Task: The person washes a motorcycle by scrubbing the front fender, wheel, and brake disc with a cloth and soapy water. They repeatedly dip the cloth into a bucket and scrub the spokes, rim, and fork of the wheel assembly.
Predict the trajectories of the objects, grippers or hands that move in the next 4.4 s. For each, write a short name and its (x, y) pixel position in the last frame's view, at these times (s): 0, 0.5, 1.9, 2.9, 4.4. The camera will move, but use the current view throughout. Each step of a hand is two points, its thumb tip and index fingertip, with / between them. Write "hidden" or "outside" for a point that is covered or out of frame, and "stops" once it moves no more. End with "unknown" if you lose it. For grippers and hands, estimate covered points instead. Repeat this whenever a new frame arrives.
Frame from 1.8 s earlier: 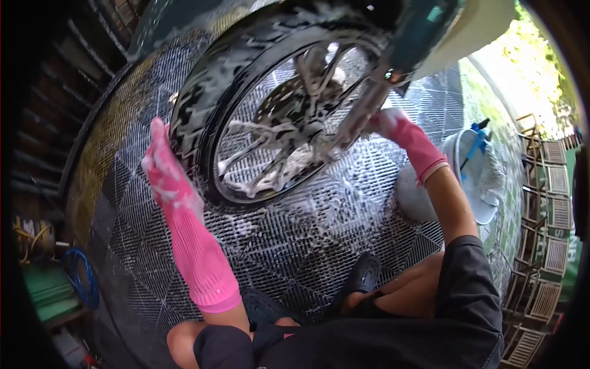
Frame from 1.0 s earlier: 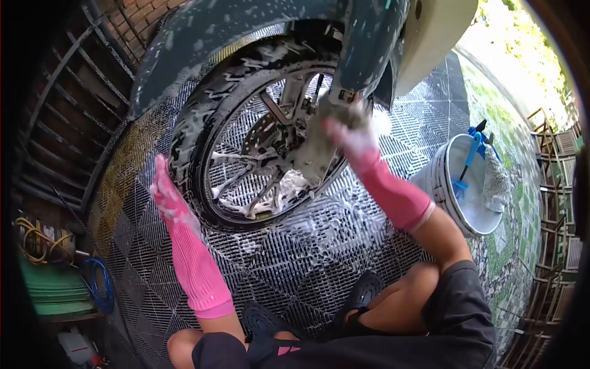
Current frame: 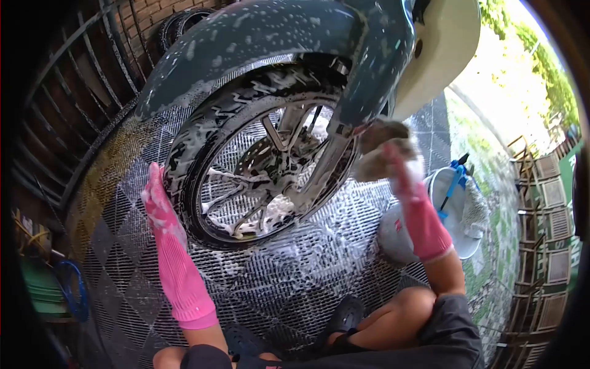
soapy grey-green wash cloth: (382, 149) (338, 128) (141, 91) (410, 49) (362, 179)
motorcycle front wheel assembly: (267, 161) (259, 167) (256, 175) (278, 162) (285, 167)
left hand: (152, 164)/(170, 164) (147, 166)/(169, 166) (155, 168)/(162, 170) (166, 133)/(162, 127) (161, 130)/(179, 120)
right hand: (389, 149)/(384, 136) (338, 150)/(326, 124) (141, 80)/(144, 68) (397, 64)/(408, 48) (378, 152)/(370, 156)

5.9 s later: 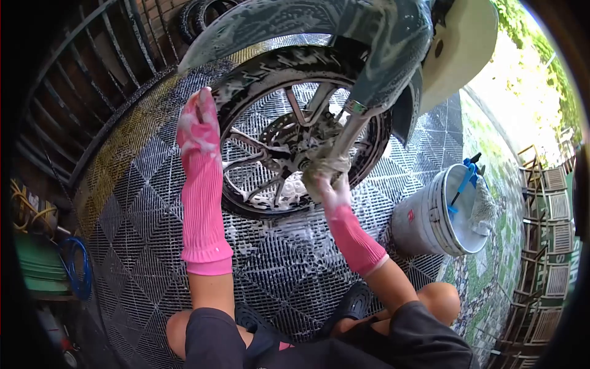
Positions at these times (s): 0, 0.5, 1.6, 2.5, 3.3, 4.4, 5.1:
soapy grey-green wash cloth: (323, 173) (344, 147) (309, 213) (429, 49) (437, 16) (470, 24) (389, 61)
motorcycle front wheel assembly: (300, 137) (292, 136) (291, 159) (352, 190) (399, 143) (416, 209) (392, 189)
left hand: (209, 92)/(196, 92) (206, 91)/(200, 94) (210, 157)/(204, 144) (362, 270)/(373, 266) (464, 29)/(464, 11) (444, 21)/(460, 12) (381, 50)/(376, 36)
right hand: (332, 158)/(332, 146) (361, 136)/(347, 116) (308, 224)/(308, 210) (448, 58)/(439, 59) (522, 225)/(521, 213) (453, 230)/(462, 217) (444, 236)/(450, 221)

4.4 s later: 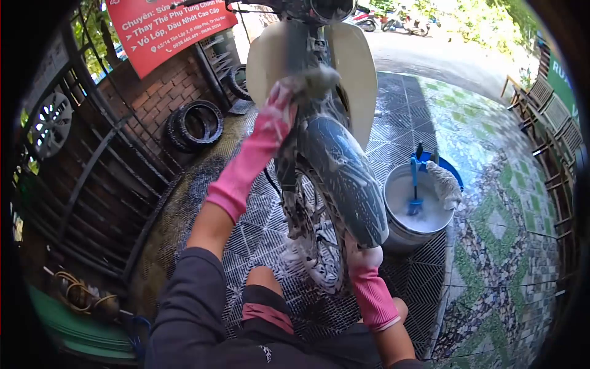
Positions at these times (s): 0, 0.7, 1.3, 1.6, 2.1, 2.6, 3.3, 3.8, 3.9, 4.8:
soapy grey-green wash cloth: (312, 83) (283, 147) (249, 145) (272, 121) (287, 116) (280, 161) (289, 214) (301, 268) (296, 271) (288, 273)
motorcycle front wheel assembly: (318, 231) (309, 224) (297, 201) (316, 213) (314, 213) (321, 215) (320, 224) (321, 229) (324, 224) (324, 224)
left hand: (294, 100)/(298, 83) (275, 145)/(271, 135) (253, 134)/(257, 136) (266, 123)/(274, 115) (281, 111)/(293, 104) (278, 151)/(284, 154) (292, 231)/(294, 223) (301, 273)/(305, 270) (291, 268)/(302, 260) (273, 254)/(291, 255)
right hand: (350, 233)/(355, 222) (355, 237)/(362, 226) (364, 244)/(369, 234) (391, 262)/(391, 252) (389, 255)/(392, 249) (397, 260)/(399, 252) (389, 257)/(393, 250) (377, 260)/(374, 250) (371, 278)/(367, 269) (299, 277)/(308, 274)

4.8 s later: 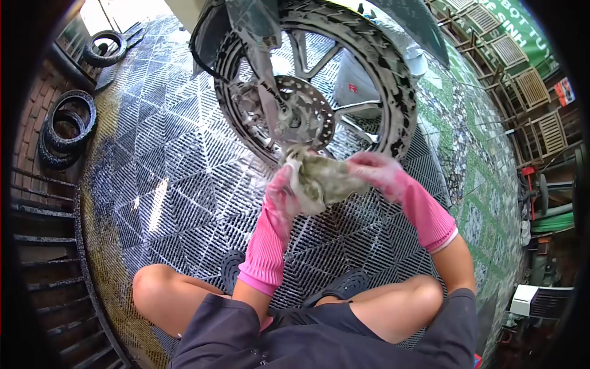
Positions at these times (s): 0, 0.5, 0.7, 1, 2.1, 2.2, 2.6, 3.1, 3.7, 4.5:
soapy grey-green wash cloth: (321, 180) (357, 178) (362, 191) (374, 196) (314, 107) (310, 93) (286, 161) (250, 116) (264, 72) outside
motorcycle front wheel assembly: (313, 97) (313, 97) (313, 97) (313, 97) (313, 97) (313, 97) (312, 94) (307, 94) (310, 94) (324, 107)
left hand: (279, 167)/(301, 155) (301, 184)/(295, 180) (322, 196)/(309, 171) (350, 219)/(350, 204) (334, 100)/(327, 98) (330, 87)/(324, 85) (297, 146)/(298, 146) (263, 87)/(264, 90) (263, 64)/(251, 49) (408, 6)/outside
right hand: (351, 169)/(346, 164) (382, 149)/(375, 143) (373, 164)/(364, 157) (377, 169)/(369, 162) (423, 122)/(436, 100) (434, 114)/(438, 93) (409, 60)/(408, 57) (411, 62)/(408, 58) stops

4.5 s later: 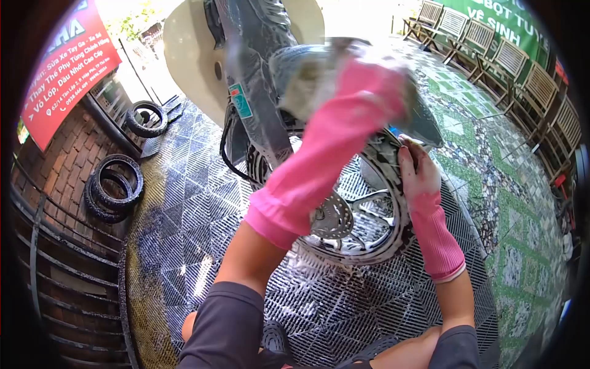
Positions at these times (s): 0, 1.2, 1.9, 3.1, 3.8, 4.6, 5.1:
soapy grey-green wash cloth: (327, 83) (279, 61) (185, 109) (256, 190) (379, 269) (309, 217) (280, 174)
motorcycle front wheel assembly: (343, 198) (331, 188) stops
left hand: (389, 94)/(386, 75) (260, 30)/(233, 12) (202, 90)/(199, 70) (264, 192)/(258, 179) (389, 277)/(390, 271) (300, 203)/(310, 199) (292, 161)/(284, 160)
right hand: (406, 151)/(407, 142) (404, 152)/(408, 144) (413, 152)/(411, 142) (422, 152)/(421, 142) (425, 150)/(426, 133) (410, 146)/(415, 140) (408, 151)/(409, 142)

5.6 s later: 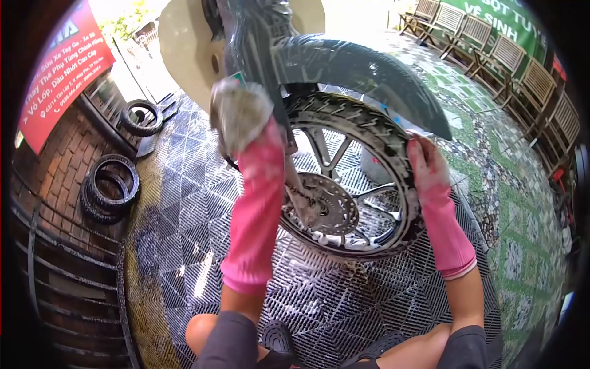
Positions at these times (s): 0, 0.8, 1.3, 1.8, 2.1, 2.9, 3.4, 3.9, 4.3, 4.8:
soapy grey-green wash cloth: (240, 113) (380, 25) (280, 104) (269, 134) (229, 64) (221, 135) (226, 164) (249, 180) (317, 247) (349, 164)
motorcycle front wheel assembly: (339, 183) (344, 186) (349, 186) (331, 183) (326, 181) (337, 181) (339, 183) (342, 183) (332, 183) (331, 185)
left hand: (278, 120)/(266, 123) (401, 38)/(393, 23) (298, 108)/(292, 78) (282, 119)/(253, 102) (229, 65)/(226, 54) (223, 105)/(225, 104) (227, 151)/(229, 157) (263, 186)/(263, 182) (335, 245)/(333, 242) (348, 146)/(343, 150)
right hand: (410, 145)/(411, 137) (412, 146)/(412, 136) (411, 148)/(411, 138) (415, 147)/(414, 137) (420, 147)/(417, 138) (436, 152)/(431, 142) (440, 156)/(435, 143) (444, 152)/(443, 138) (427, 143)/(426, 136) (424, 156)/(416, 154)

